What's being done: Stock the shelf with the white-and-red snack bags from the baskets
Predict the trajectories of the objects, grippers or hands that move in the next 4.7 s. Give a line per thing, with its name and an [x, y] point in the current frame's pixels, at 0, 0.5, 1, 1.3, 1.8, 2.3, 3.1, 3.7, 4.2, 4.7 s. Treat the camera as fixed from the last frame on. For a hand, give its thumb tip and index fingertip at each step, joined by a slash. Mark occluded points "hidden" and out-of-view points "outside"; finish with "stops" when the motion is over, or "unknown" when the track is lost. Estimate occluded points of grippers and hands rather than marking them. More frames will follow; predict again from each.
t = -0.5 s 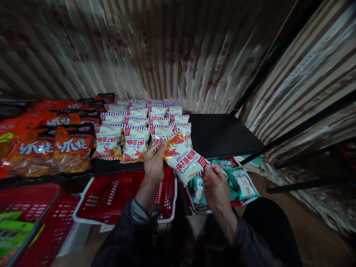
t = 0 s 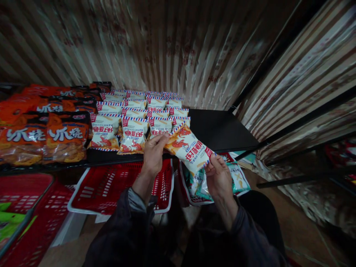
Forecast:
white-and-red snack bag: [189, 148] [200, 161] [211, 160] [210, 158] [203, 154] [203, 155] [199, 161] [201, 164] stops
left hand: [172, 134]/[170, 139] [181, 146]/[182, 149] [195, 156]/[198, 159] [197, 155]/[195, 165] [190, 151]/[190, 163] [190, 154]/[187, 165] [196, 161]/[195, 155] [199, 164]/[197, 158] stops
right hand: [211, 154]/[213, 160] [226, 149]/[224, 152] [222, 134]/[221, 136] [216, 131]/[217, 135] [219, 137]/[216, 140] [218, 138]/[216, 139] [208, 139]/[207, 141] stops

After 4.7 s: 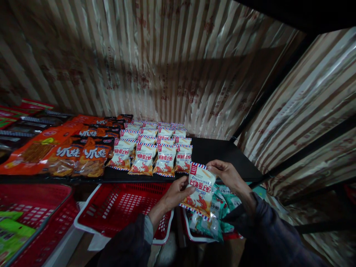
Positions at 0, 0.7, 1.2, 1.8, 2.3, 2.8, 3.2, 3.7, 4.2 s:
white-and-red snack bag: [199, 190] [200, 194] [200, 195] [198, 190] [196, 186] [194, 184] [197, 185] [202, 174] [194, 175]
left hand: [197, 189]/[197, 183] [198, 190]/[199, 186] [200, 189]/[201, 185] [199, 185]/[197, 183] [197, 181]/[195, 177] [194, 179]/[192, 176] [191, 179]/[193, 178] [200, 184]/[195, 170] [193, 186]/[189, 171]
right hand: [206, 167]/[207, 169] [208, 170]/[209, 171] [207, 172]/[207, 173] [209, 169]/[206, 166] [206, 176]/[202, 168] [197, 192]/[199, 176] [200, 191]/[199, 180] [205, 182]/[205, 172] [202, 200]/[197, 194]

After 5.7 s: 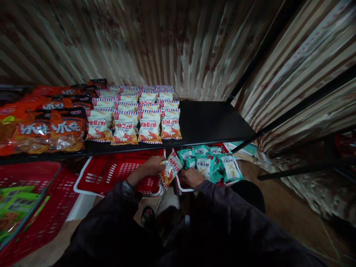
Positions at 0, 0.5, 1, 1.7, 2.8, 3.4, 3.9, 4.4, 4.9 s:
white-and-red snack bag: [170, 168] [173, 172] [167, 166] [173, 166] [188, 159] [170, 163] [189, 164] [191, 166] [197, 164]
pale blue-gray snack bag: hidden hidden hidden [186, 174] [197, 157] [177, 161] [202, 157] [211, 152] [207, 161]
left hand: [163, 166]/[166, 164] [165, 169]/[167, 168] [160, 163]/[163, 162] [167, 162]/[167, 161] [192, 167]/[190, 164] [174, 174]/[176, 176] [183, 171]/[181, 170] [184, 171]/[181, 168] [188, 166]/[186, 162]

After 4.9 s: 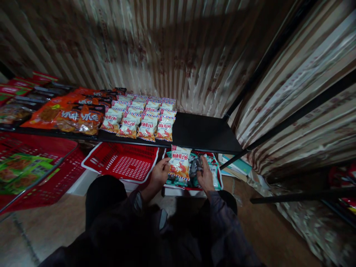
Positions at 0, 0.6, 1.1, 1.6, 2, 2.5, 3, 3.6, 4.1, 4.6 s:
white-and-red snack bag: [179, 164] [184, 154] [186, 136] [191, 132] [186, 134] [187, 133] [191, 134] [190, 133] [189, 130] [182, 120]
left hand: [171, 164]/[171, 161] [172, 157]/[177, 153] [184, 127]/[183, 128] [187, 122]/[185, 127] [182, 121]/[181, 128] [182, 123]/[184, 130] [189, 135]/[188, 131] [186, 134]/[185, 130] [184, 132]/[182, 128] [178, 123]/[174, 120]
right hand: [199, 171]/[200, 156] [196, 145]/[196, 144] [194, 125]/[195, 127] [196, 119]/[198, 122] [191, 121]/[193, 124] [194, 121]/[195, 125] [198, 120]/[201, 126] [200, 118]/[202, 125] [201, 118]/[201, 125] [195, 117]/[190, 122]

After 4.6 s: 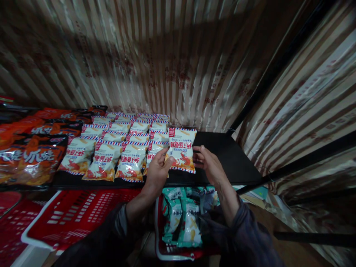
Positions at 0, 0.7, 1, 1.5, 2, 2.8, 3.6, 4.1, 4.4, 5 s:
white-and-red snack bag: [181, 150] [169, 150] [164, 160] [170, 157] [183, 148] [164, 150] [167, 154] [170, 159] [171, 158] [166, 157]
left hand: [176, 157]/[170, 148] [160, 142]/[158, 141] [148, 139]/[150, 140] [151, 145]/[145, 144] [154, 142]/[153, 142] [140, 135]/[139, 139] [148, 138]/[147, 142] [146, 141]/[146, 146] [150, 141]/[149, 146] [149, 143]/[148, 147]
right hand: [200, 147]/[193, 150] [181, 161]/[183, 161] [182, 166]/[186, 167] [189, 163]/[195, 165] [210, 159]/[211, 156] [184, 175]/[176, 172] [185, 161]/[188, 163] [192, 160]/[193, 173] [196, 158]/[195, 170] [189, 174]/[181, 157]

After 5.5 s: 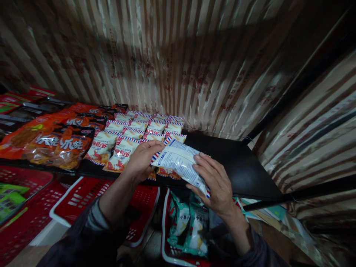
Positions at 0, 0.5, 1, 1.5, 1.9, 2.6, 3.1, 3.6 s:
white-and-red snack bag: [182, 163] [191, 162] [201, 154] [194, 156] [201, 151] [199, 131] [190, 129] [188, 129]
left hand: [167, 147]/[165, 148] [168, 142]/[171, 141] [189, 162]/[177, 136] [193, 168]/[185, 147] [198, 162]/[195, 146] [198, 145]/[193, 136] [191, 139]/[188, 134] [189, 138]/[186, 134]
right hand: [189, 184]/[191, 167] [202, 178]/[203, 162] [215, 158]/[214, 150] [203, 162]/[201, 157] [207, 159]/[209, 151] [201, 136]/[204, 132] [192, 135]/[193, 130] [190, 134]/[188, 131]

